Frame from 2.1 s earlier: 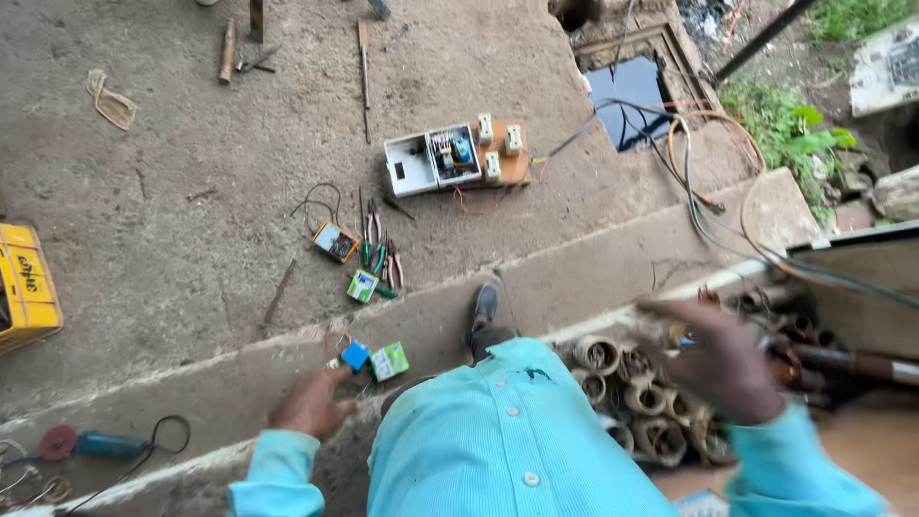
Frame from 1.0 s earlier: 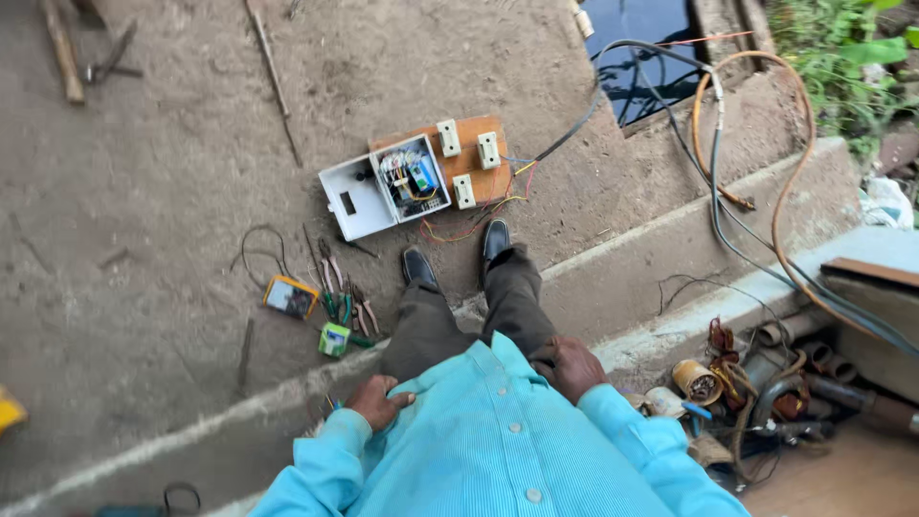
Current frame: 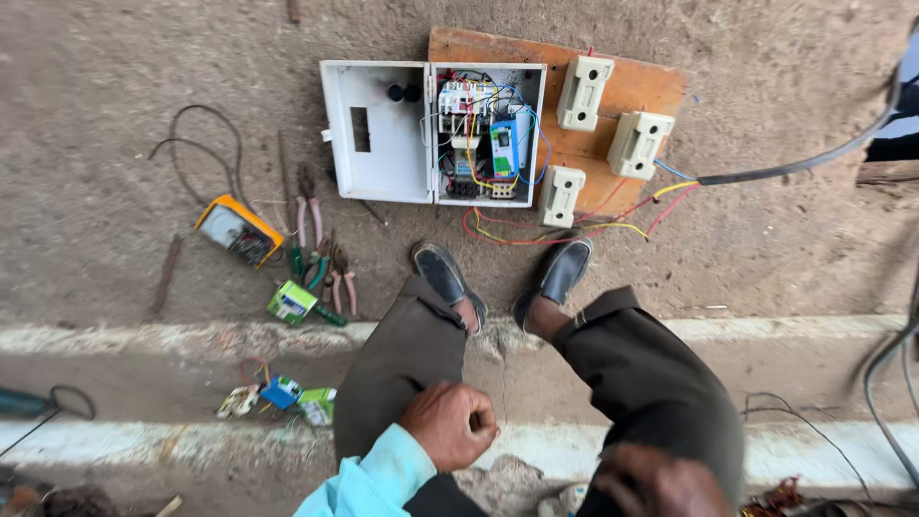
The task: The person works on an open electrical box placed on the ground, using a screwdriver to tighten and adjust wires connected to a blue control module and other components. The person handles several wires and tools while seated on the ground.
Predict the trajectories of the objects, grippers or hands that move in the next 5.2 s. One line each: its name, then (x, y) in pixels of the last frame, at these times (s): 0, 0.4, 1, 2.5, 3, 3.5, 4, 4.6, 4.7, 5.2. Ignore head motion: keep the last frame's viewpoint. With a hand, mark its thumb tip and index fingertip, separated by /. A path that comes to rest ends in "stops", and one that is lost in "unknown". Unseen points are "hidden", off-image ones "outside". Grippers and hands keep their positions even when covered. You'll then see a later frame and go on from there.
blue control module: (505, 148) (505, 148) (505, 148) (505, 148) (505, 148) (505, 148) (505, 148) (467, 235) (471, 236) (473, 245)
left hand: (495, 427)/(486, 431) (484, 297)/(477, 298) (490, 174)/(488, 162) (473, 228)/(474, 227) (417, 188)/(432, 184) (416, 181)/(423, 178) (438, 206)/(438, 199) (440, 209)/(438, 202) (441, 208)/(438, 201) (468, 214)/(444, 198)
right hand: (602, 484)/(604, 455) (594, 316)/(596, 296) (589, 350)/(588, 323) (493, 221)/(489, 210) (539, 165)/(530, 164) (555, 158)/(543, 153) (497, 240)/(507, 185) (488, 253)/(497, 194) (492, 252)/(500, 195) (503, 263)/(499, 205)

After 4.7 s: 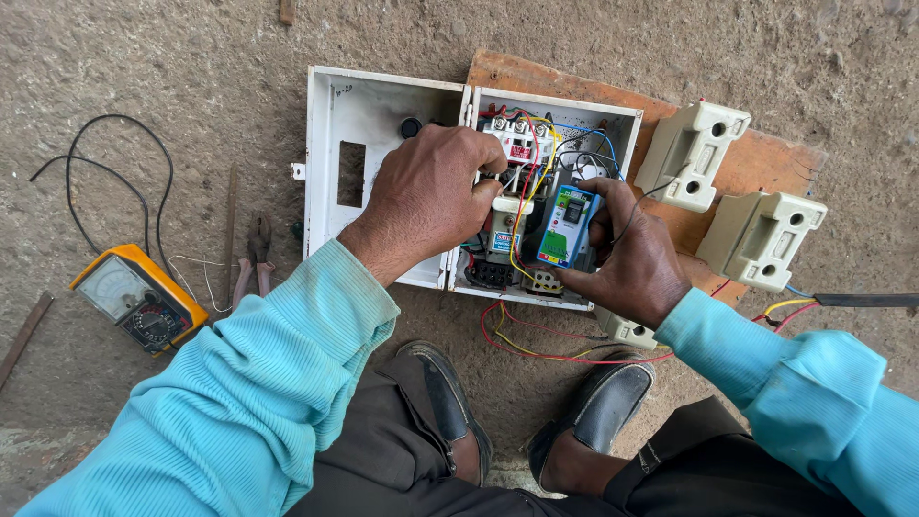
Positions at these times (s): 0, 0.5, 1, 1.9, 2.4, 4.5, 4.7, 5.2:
blue control module: (569, 227) (583, 237) (622, 203) (706, 86) (601, 95) (552, 128) (616, 127) (596, 152)
left hand: (496, 185)/(494, 173) (536, 202)/(502, 172) (485, 146)/(481, 147) (418, 49)/(417, 49) (384, 48)/(361, 2) (542, 50)/outside (496, 106)/(487, 22) (540, 207)/(547, 170)
right hand: (556, 272)/(585, 185) (579, 290)/(588, 196) (625, 279)/(639, 162) (732, 98)/(751, 64) (596, 151)/(665, 57) (576, 186)/(605, 91) (609, 194)/(649, 94) (594, 228)/(611, 113)

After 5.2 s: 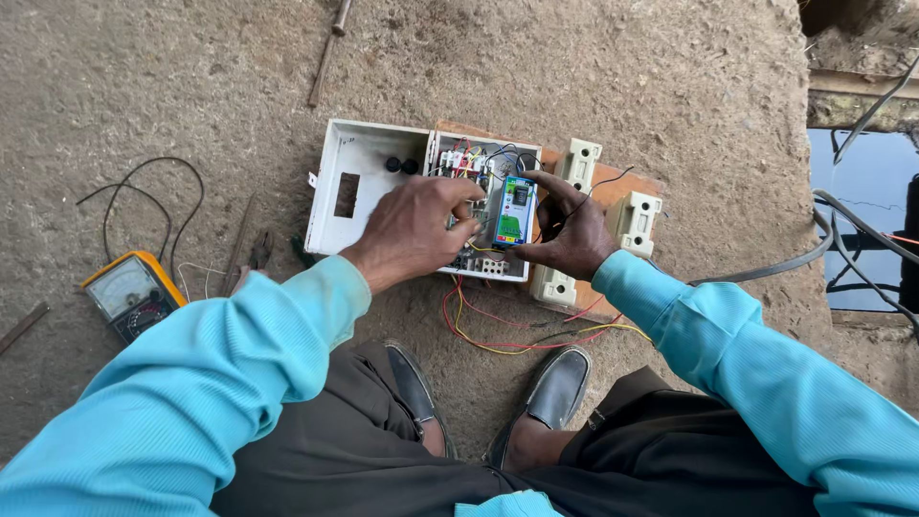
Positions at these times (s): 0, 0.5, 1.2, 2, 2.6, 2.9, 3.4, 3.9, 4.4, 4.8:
blue control module: (514, 211) (500, 219) (489, 218) (494, 212) (489, 217) (504, 197) (532, 193) (522, 207) (508, 217) (495, 235)
left hand: (473, 225)/(477, 202) (492, 218)/(486, 228) (496, 196)/(504, 221) (504, 201)/(505, 226) (496, 196)/(506, 221) (497, 171)/(505, 205) (451, 114)/(457, 145) (282, 53)/(296, 52) (204, 109)/(206, 97) (156, 174)/(160, 162)
right hand: (513, 255)/(520, 178) (501, 263)/(506, 183) (495, 264)/(496, 179) (496, 259)/(501, 177) (494, 264)/(496, 179) (513, 242)/(519, 162) (536, 235)/(547, 163) (531, 250)/(542, 185) (525, 245)/(534, 185) (533, 255)/(554, 201)

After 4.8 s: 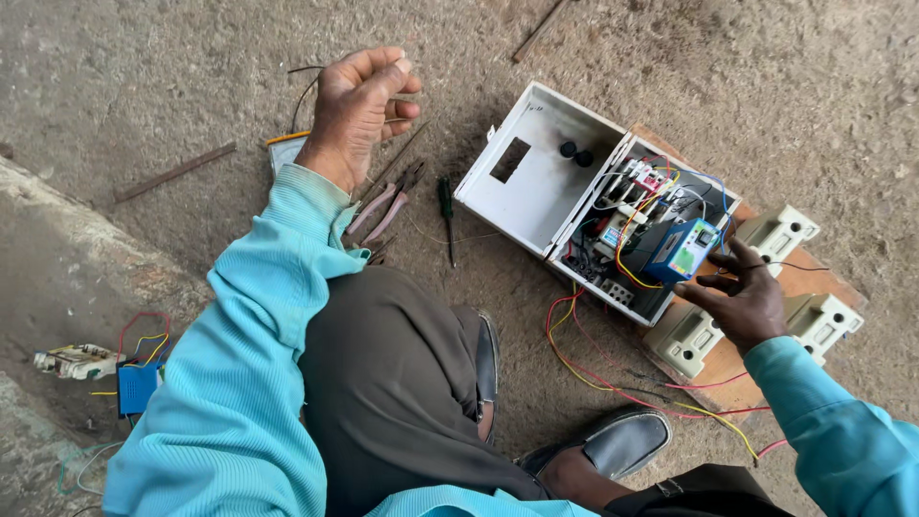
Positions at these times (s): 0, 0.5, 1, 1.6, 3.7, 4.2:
green-handled screwdriver: (448, 218) (448, 218) (448, 218) (448, 218) (448, 218) (461, 191)
small green cardboard box: hidden (253, 302) (280, 288) (289, 264) stops
left hand: (404, 70)/(404, 58) (330, 230)/(331, 222) (276, 284)/(277, 267) (347, 326)/(344, 317) (452, 200)/(443, 196) (425, 200)/(415, 190)
right hand: (685, 290)/(735, 244) (740, 314)/(739, 309) (752, 363)/(743, 362) (771, 395)/(756, 393) (775, 407)/(785, 386) (752, 401)/(765, 376)

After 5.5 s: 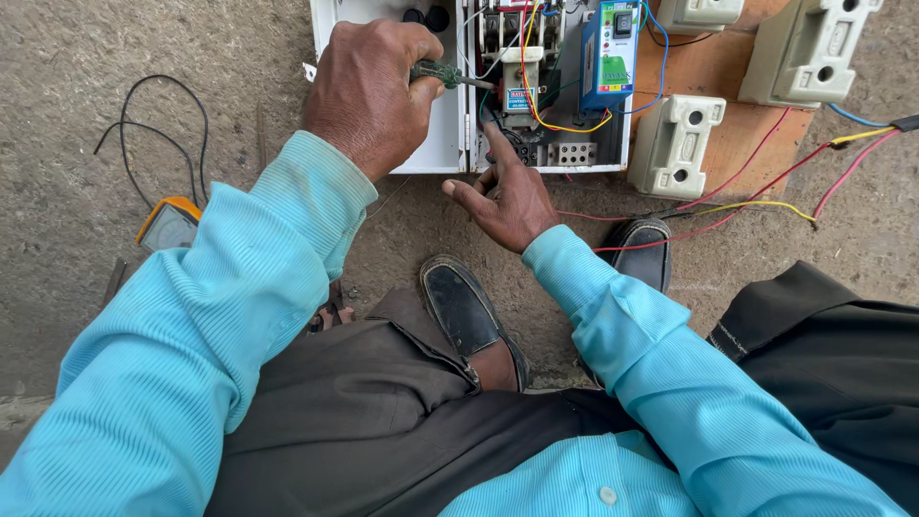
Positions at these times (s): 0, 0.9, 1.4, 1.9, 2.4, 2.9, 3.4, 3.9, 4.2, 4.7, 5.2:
green-handled screwdriver: (447, 75) (458, 72) hidden hidden hidden (489, 96) hidden hidden hidden hidden hidden
left hand: (437, 83)/(431, 56) (433, 86)/(431, 57) (466, 95)/(463, 80) (472, 114)/(482, 87) (472, 110)/(445, 95) (438, 135)/(423, 111) (451, 131)/(437, 117) (469, 130)/(458, 120) (472, 130)/(472, 107) (464, 126)/(466, 89) (457, 129)/(447, 117)
right hand: (448, 191)/(495, 119) (440, 181)/(492, 120) (443, 182)/(479, 134) (433, 184)/(457, 165) (440, 182)/(477, 121) (439, 183)/(487, 122) (442, 182)/(470, 150) (432, 187)/(465, 165) (431, 191)/(470, 143) stops

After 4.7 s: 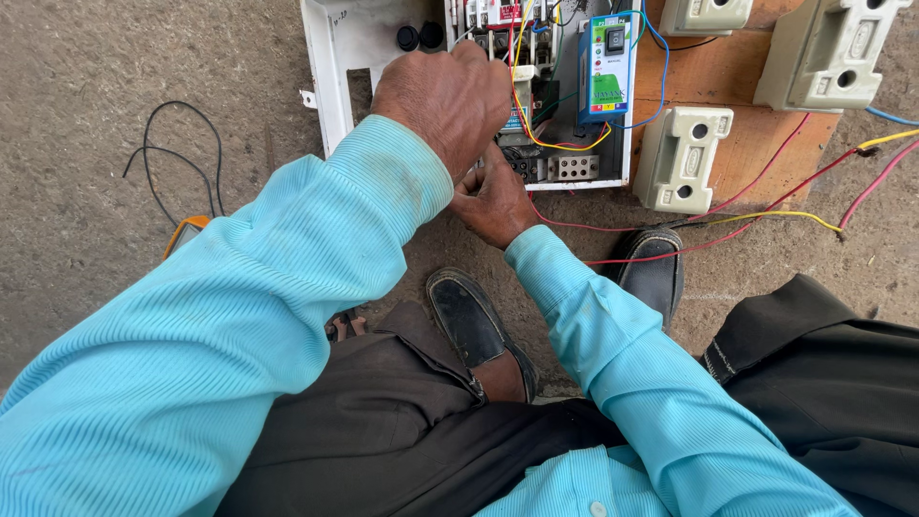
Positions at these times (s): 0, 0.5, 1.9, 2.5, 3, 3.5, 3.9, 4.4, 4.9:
green-handled screwdriver: hidden hidden hidden (409, 151) (387, 113) (407, 41) (409, 32) (407, 28) (419, 23)
left hand: (460, 133)/(462, 96) (455, 136)/(445, 125) (452, 154)/(437, 133) (403, 170)/(373, 158) (374, 132)/(352, 109) (386, 66)/(361, 51) (394, 57)/(372, 44) (396, 50)/(374, 39) (400, 45)/(383, 34)
right hand: (436, 195)/(474, 143) (431, 194)/(472, 148) (439, 197)/(475, 130) (446, 201)/(482, 148) (457, 208)/(479, 174) unknown

